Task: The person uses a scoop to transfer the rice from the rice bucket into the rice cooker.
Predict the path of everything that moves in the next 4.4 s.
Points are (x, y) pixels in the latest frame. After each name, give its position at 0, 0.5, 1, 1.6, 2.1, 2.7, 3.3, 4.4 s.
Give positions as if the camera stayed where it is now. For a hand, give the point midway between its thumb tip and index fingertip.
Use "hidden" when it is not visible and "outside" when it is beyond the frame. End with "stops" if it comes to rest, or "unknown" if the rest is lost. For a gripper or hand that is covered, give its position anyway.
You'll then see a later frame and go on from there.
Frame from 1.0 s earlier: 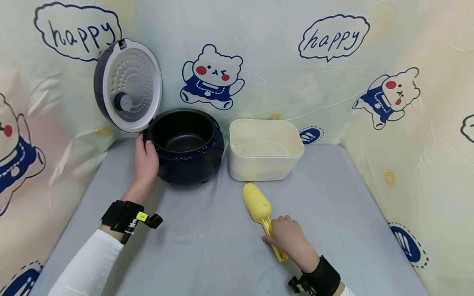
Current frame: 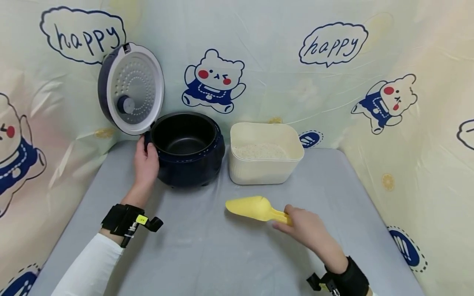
yellow plastic scoop: (265, 211) (286, 183) (295, 148) (293, 143) (296, 144) (284, 150) (272, 151) (268, 151)
right hand: (273, 224) (296, 196) (302, 161) (301, 137) (306, 137) (294, 142) (279, 147) (273, 148)

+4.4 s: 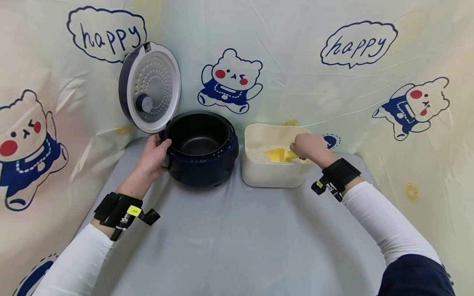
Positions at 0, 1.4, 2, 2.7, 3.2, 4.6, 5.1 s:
yellow plastic scoop: (284, 154) (283, 152) (295, 147) (276, 130) (251, 123) (231, 120) (231, 120)
right hand: (289, 151) (294, 154) (306, 152) (287, 134) (262, 121) (239, 116) (240, 115)

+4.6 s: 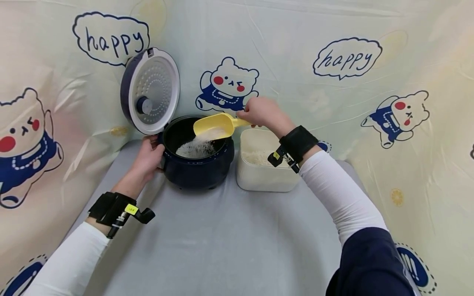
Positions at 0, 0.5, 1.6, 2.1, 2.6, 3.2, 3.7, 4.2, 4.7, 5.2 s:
yellow plastic scoop: (228, 124) (229, 124) (276, 135) (302, 144) (304, 146) (302, 151) (293, 155) (285, 156) (280, 156) (274, 157)
right hand: (236, 120) (237, 120) (285, 138) (310, 147) (313, 142) (305, 143) (295, 149) (286, 151) (282, 153) (277, 155)

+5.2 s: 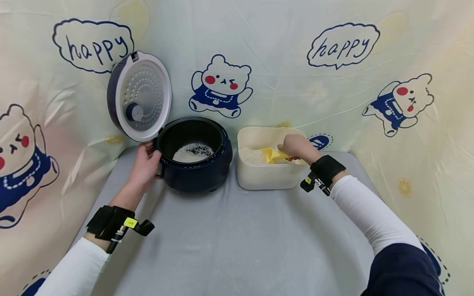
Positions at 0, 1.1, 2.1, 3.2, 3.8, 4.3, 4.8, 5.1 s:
yellow plastic scoop: (273, 155) (275, 153) (287, 144) (264, 133) (239, 126) (229, 127) (224, 125) (223, 123)
right hand: (276, 153) (284, 151) (297, 149) (273, 136) (246, 128) (236, 126) (231, 123) (230, 120)

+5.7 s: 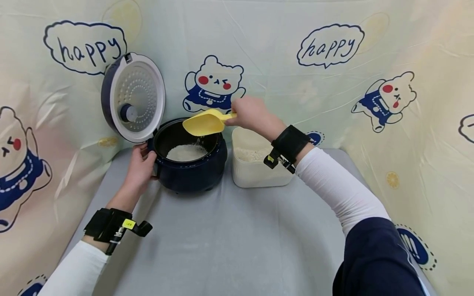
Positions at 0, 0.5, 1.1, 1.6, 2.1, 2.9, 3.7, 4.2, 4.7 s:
yellow plastic scoop: (218, 121) (225, 122) (253, 123) (280, 130) (290, 140) (287, 150) (289, 152) (285, 152) (271, 153)
right hand: (225, 122) (235, 126) (262, 130) (289, 133) (294, 138) (289, 136) (286, 148) (280, 148) (269, 149)

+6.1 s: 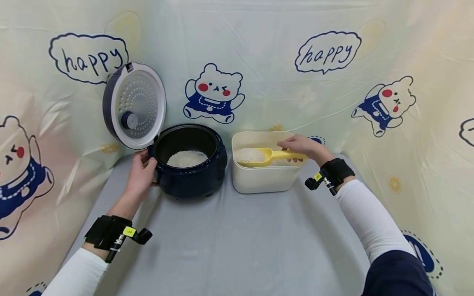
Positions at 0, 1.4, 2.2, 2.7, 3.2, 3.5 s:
yellow plastic scoop: (269, 155) (274, 142) (243, 131) (225, 129) (220, 129) (219, 128)
right hand: (273, 150) (281, 144) (251, 133) (232, 129) (226, 129) (224, 127)

